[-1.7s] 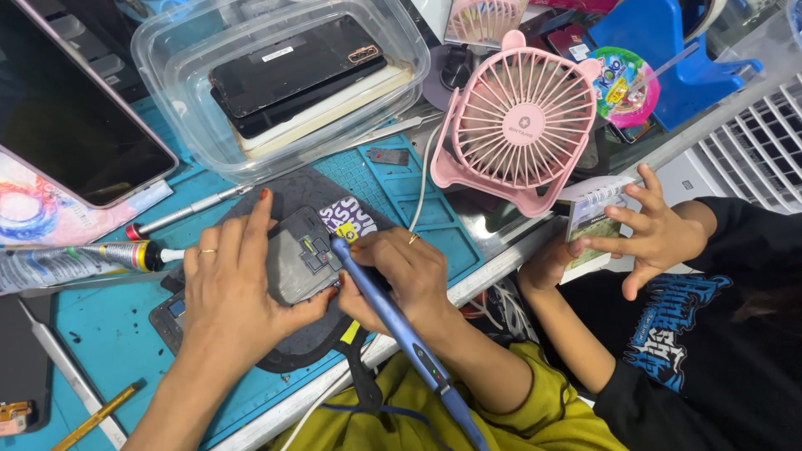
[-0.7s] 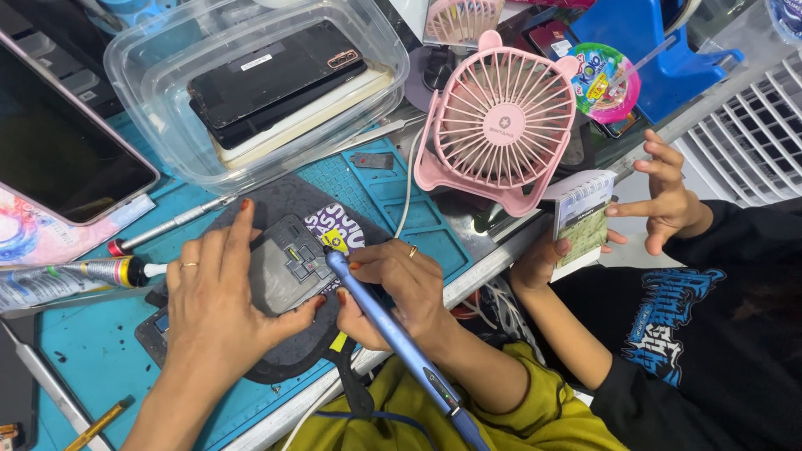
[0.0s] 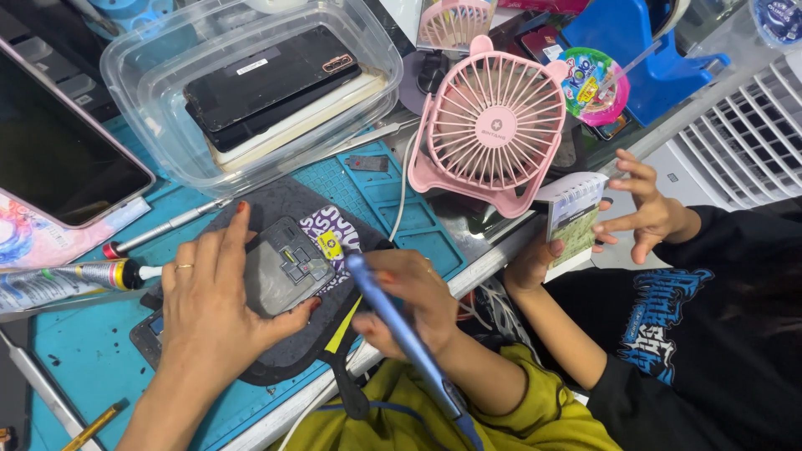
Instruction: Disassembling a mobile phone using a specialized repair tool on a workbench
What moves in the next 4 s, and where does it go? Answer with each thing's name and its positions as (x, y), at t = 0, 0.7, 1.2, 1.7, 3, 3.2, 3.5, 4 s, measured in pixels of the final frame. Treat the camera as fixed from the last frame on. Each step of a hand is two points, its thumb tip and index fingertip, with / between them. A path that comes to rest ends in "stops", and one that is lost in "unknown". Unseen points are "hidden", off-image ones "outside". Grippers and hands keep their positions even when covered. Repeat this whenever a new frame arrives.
blue pen-shaped rotary tool: (405, 333) (530, 325) (532, 291) (462, 331) (394, 341) (391, 342) (387, 339) (380, 327)
left hand: (309, 311)/(240, 209) (310, 309)/(241, 208) (309, 309)/(239, 209) (316, 314)/(255, 210) (321, 311)/(266, 220) stops
right hand: (350, 323)/(372, 288) (510, 271)/(537, 281) (497, 236)/(558, 239) (442, 320)/(468, 269) (342, 311)/(356, 294) (341, 311)/(358, 294) (337, 310)/(353, 292) (332, 299)/(340, 279)

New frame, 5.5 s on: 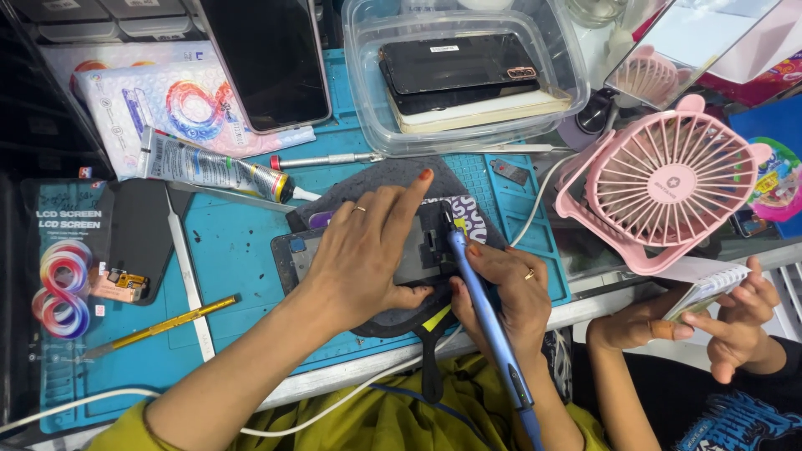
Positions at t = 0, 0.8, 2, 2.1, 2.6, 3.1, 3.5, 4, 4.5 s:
blue pen-shaped rotary tool: (489, 317) (577, 279) (521, 317) (520, 319) (520, 321) (514, 324) stops
black phone frame without screen: (366, 251) (420, 177) (393, 166) (392, 166) stops
left hand: (426, 296)/(425, 177) (448, 307)/(371, 177) (393, 221)/(393, 204) stops
right hand: (454, 277)/(471, 262) (525, 230)/(564, 238) (464, 285)/(467, 281) (462, 290)/(467, 284) (458, 291)/(466, 286) (453, 295)/(464, 289) stops

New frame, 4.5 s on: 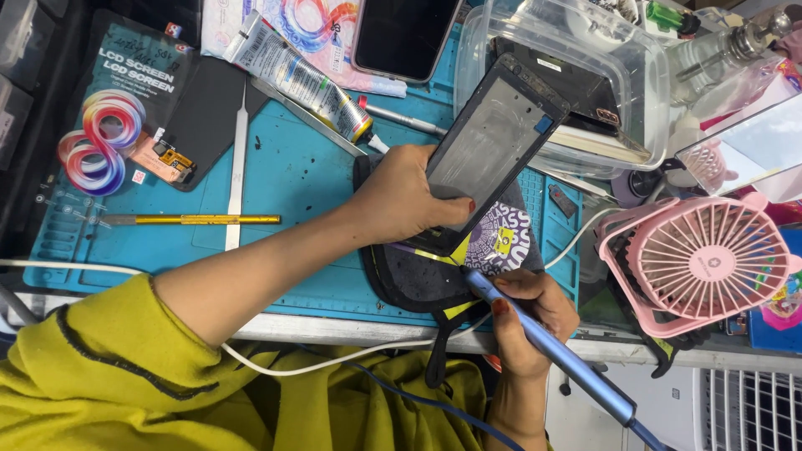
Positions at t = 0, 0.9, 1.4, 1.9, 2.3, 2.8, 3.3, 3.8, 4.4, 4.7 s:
blue pen-shaped rotary tool: (549, 343) (551, 346) (544, 344) (551, 350) (551, 353) (548, 351) (552, 349) (550, 343) (544, 338) (546, 241)
black phone frame without screen: (485, 152) (485, 151) (483, 151) (486, 153) (481, 154) (477, 164) (476, 162) (472, 164) (479, 176) (483, 181)
left hand: (472, 204)/(470, 185) (469, 204)/(468, 186) (469, 205)/(469, 186) (470, 207)/(470, 189) (471, 207)/(463, 191) (475, 209)/(469, 188) (476, 206)/(472, 191) (475, 204)/(470, 190) (481, 207)/(465, 138) (480, 192)/(478, 117)
right hand: (501, 299)/(505, 296) (505, 299)/(507, 297) (496, 299)/(501, 295) (508, 299)/(513, 299) (506, 304)/(510, 298) (508, 304)/(511, 301) (512, 301)/(514, 298) (518, 299)/(523, 285) (511, 298)/(543, 287) (532, 186)/(543, 167)

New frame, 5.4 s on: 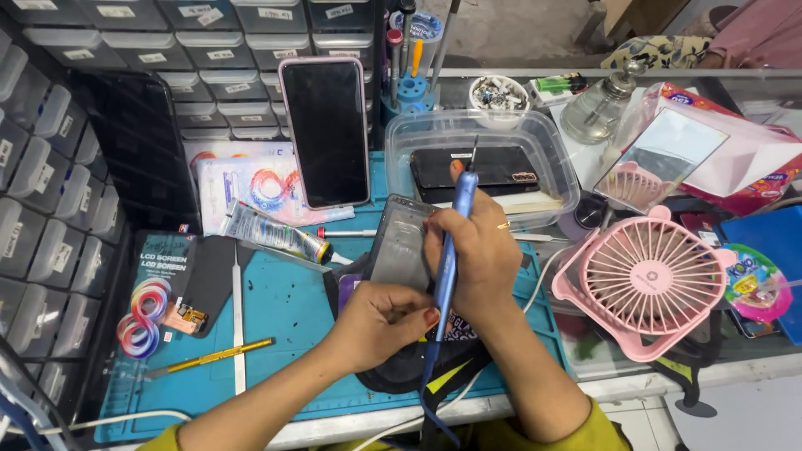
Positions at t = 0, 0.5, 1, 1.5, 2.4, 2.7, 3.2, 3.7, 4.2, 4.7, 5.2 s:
blue pen-shaped rotary tool: (451, 254) (451, 256) (450, 259) (449, 261) (449, 262) (448, 265) (451, 262) (451, 262) (451, 263) (538, 270) (459, 270)
left hand: (437, 312)/(442, 313) (441, 319)/(439, 328) (442, 315)/(437, 332) (441, 316)/(443, 326) (442, 317)/(440, 331) (443, 318)/(437, 336) (442, 315)/(433, 339) (442, 314)/(447, 329) (443, 316)/(448, 330) (375, 244)/(384, 236) (446, 325)/(451, 320)
right hand: (433, 216)/(434, 218) (437, 224)/(437, 225) (436, 224)/(433, 224) (435, 225)/(431, 223) (433, 225)/(429, 219) (427, 227)/(433, 206) (429, 223)/(438, 206) (427, 224)/(434, 201) (427, 226)/(432, 202) (530, 239)/(468, 225) (430, 220)/(440, 201)

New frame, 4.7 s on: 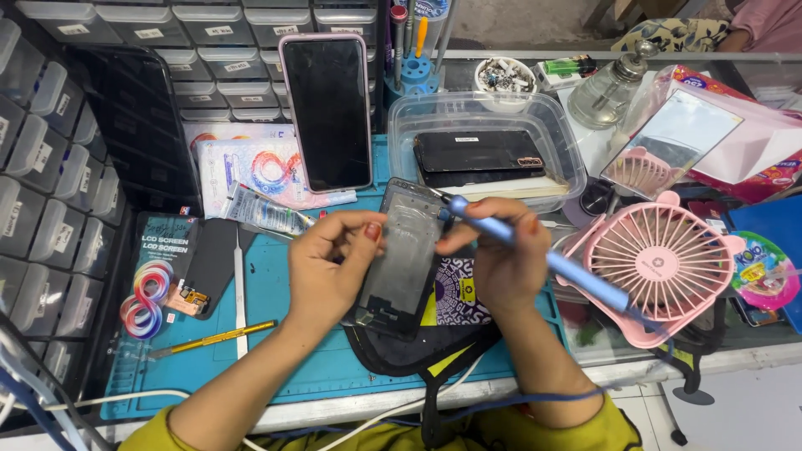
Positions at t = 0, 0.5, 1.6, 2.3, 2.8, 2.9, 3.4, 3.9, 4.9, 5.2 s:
blue pen-shaped rotary tool: (541, 254) (461, 254) (510, 264) (522, 299) (520, 308) (519, 308) (520, 327) (564, 312) (529, 304) (549, 301)
left hand: (376, 227)/(386, 219) (447, 309)/(453, 304) (388, 236)/(389, 201) (395, 252)/(395, 256) (383, 256)/(382, 265) (382, 258)/(379, 266) (377, 258)/(372, 268) (313, 207)/(313, 221) (376, 273)/(367, 282) (347, 247)/(337, 260)
right hand: (534, 222)/(471, 209) (433, 203)/(443, 184) (507, 241)/(440, 238) (407, 267)/(428, 257) (400, 273)/(428, 270) (401, 275)/(427, 272) (400, 281)/(428, 279) (448, 280)/(470, 272) (407, 287)/(431, 284) (430, 284)/(455, 277)

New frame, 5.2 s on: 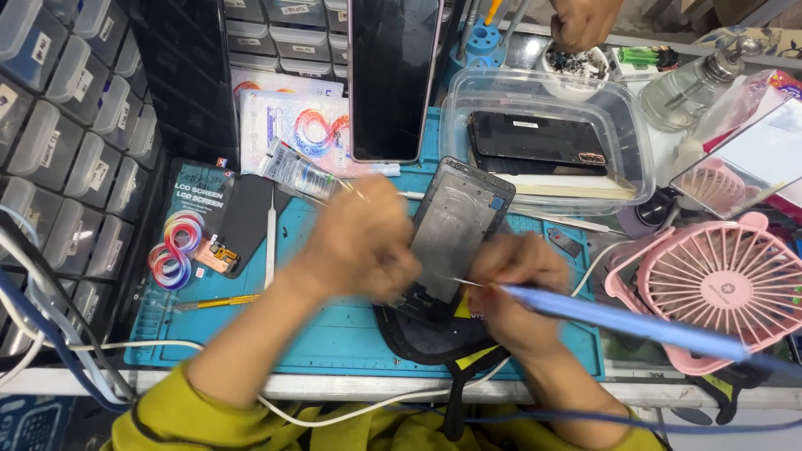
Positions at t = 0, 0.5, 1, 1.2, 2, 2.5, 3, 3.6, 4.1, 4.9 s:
blue pen-shaped rotary tool: (620, 321) (622, 289) (510, 332) (546, 340) (485, 329) (517, 310) (665, 294) (677, 292) (593, 240) (584, 269)
black phone frame without screen: (452, 236) (452, 236) (452, 236) (452, 236) (451, 238) (451, 235) (449, 241) (403, 189) (370, 170) (383, 186)
left hand: (398, 228)/(386, 241) (346, 195)/(320, 217) (316, 252)/(315, 253) (323, 222)/(291, 245) (439, 263)/(400, 237) (442, 262)/(406, 248) (440, 258)/(401, 248) (398, 195)/(404, 165) (390, 186)/(375, 157) (399, 198)/(388, 169)
right hand: (482, 280)/(510, 277) (481, 272)/(484, 305) (397, 338)/(425, 334) (429, 343)/(448, 335) (453, 326)/(454, 335) (505, 331)/(500, 300) (747, 319)/(677, 262) (680, 272)/(696, 221) (608, 259)/(597, 218) (530, 246)/(545, 252)

